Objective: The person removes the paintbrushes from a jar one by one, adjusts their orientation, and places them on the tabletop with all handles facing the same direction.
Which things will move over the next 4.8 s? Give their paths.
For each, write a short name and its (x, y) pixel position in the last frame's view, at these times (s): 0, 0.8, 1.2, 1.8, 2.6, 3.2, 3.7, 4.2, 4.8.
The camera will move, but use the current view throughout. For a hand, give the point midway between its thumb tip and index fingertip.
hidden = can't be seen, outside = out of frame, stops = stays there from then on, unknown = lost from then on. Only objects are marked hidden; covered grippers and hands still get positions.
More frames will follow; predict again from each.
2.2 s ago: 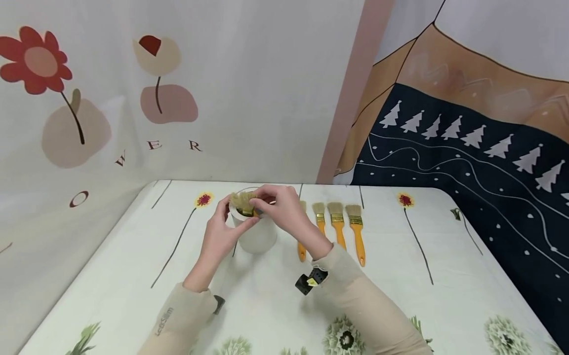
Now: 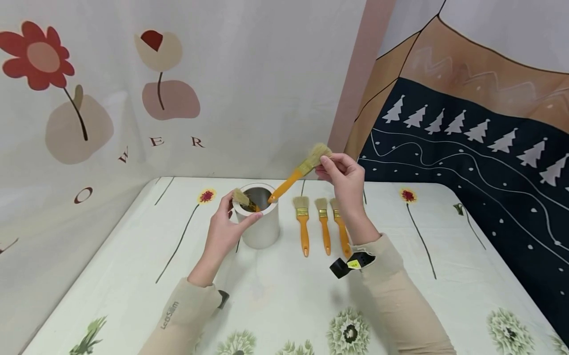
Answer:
narrow orange-handled paintbrush: (298, 175) (336, 173) (352, 182) (367, 193) (376, 213) (377, 220) (377, 225) stops
right hand: (315, 158) (353, 156) (369, 161) (377, 167) (377, 184) (375, 193) (373, 200) (374, 201) (369, 195)

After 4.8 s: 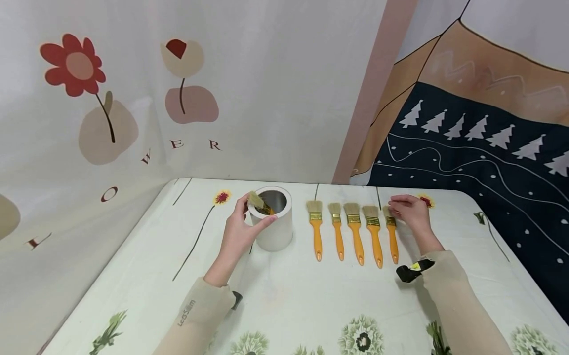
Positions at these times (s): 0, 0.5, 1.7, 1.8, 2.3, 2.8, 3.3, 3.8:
right hand: (384, 201) (370, 199) (320, 192) (316, 193) (291, 195) (262, 196) (247, 203) (247, 203)

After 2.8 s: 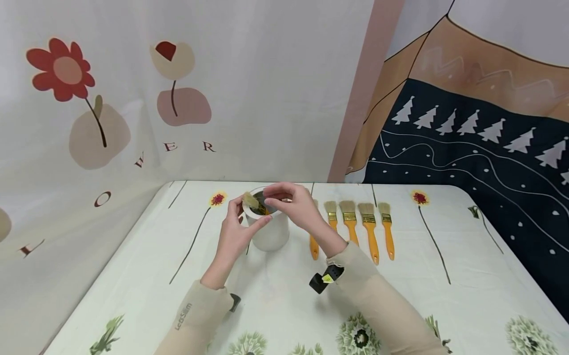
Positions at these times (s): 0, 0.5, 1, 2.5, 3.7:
orange-handled paintbrush: (259, 207) (253, 206) (252, 207) (263, 199) (390, 192)
right hand: (257, 197) (242, 204) (242, 204) (270, 179) (401, 162)

